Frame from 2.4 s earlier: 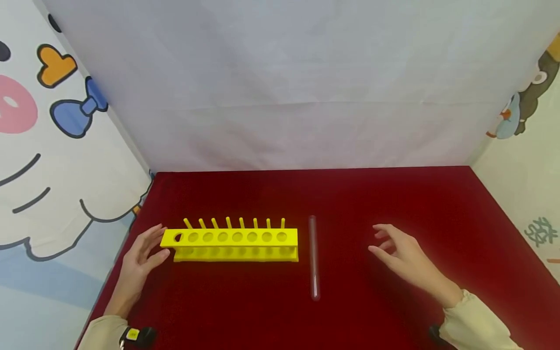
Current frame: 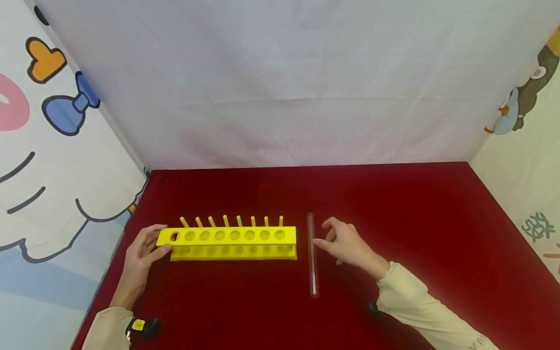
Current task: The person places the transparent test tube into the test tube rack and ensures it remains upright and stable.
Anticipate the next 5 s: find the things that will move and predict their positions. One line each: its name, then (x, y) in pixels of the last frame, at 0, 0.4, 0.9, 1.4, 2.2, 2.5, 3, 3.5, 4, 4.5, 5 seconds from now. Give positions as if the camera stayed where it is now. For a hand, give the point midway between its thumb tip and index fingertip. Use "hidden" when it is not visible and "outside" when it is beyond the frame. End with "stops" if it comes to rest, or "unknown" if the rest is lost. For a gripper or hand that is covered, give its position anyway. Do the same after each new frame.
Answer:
transparent test tube: (312, 255) (312, 255) (312, 255) (313, 255) (316, 255) (317, 251) (317, 247) (316, 245) (315, 243) (315, 239) (314, 235)
right hand: (312, 232) (308, 231) (304, 230) (304, 231) (306, 232) (307, 228) (306, 225) (304, 223) (304, 221) stops

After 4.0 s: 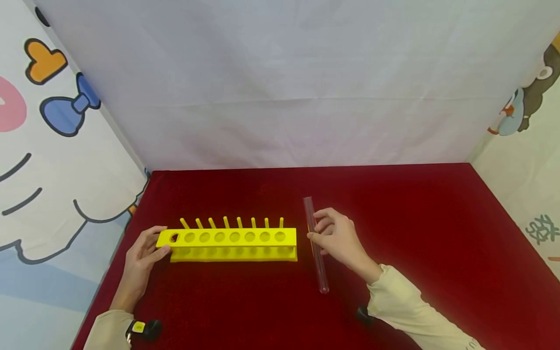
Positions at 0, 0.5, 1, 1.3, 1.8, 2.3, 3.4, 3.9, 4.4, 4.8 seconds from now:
transparent test tube: (316, 245) (315, 241) (315, 237) (314, 236) (314, 231) (313, 228) (312, 224) (311, 221) (313, 218) (311, 215)
right hand: (305, 223) (305, 220) (306, 219) (305, 220) (307, 219) (306, 218) (306, 216) (305, 213) stops

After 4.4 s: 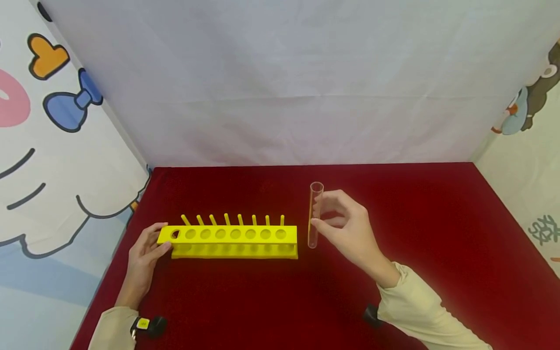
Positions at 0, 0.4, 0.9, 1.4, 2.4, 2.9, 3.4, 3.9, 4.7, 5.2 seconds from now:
transparent test tube: (315, 216) (313, 213) (309, 209) (307, 210) (304, 204) (299, 204) (293, 202) (288, 202) (280, 205) (278, 208)
right hand: (309, 210) (306, 208) (304, 204) (302, 204) (299, 200) (293, 199) (289, 198) (283, 199) (275, 199) (273, 202)

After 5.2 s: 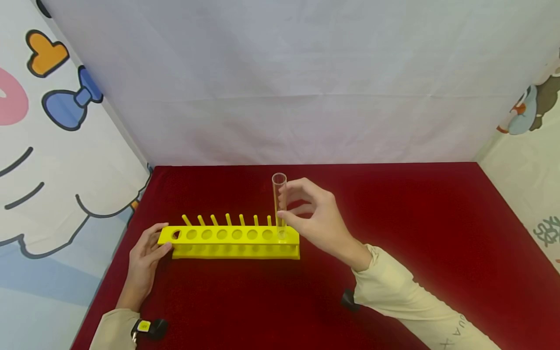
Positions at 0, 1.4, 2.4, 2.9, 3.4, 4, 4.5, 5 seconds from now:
transparent test tube: (281, 208) (281, 216) (282, 220) (283, 222) (283, 224) stops
right hand: (275, 202) (276, 210) (277, 213) (278, 215) (278, 217) stops

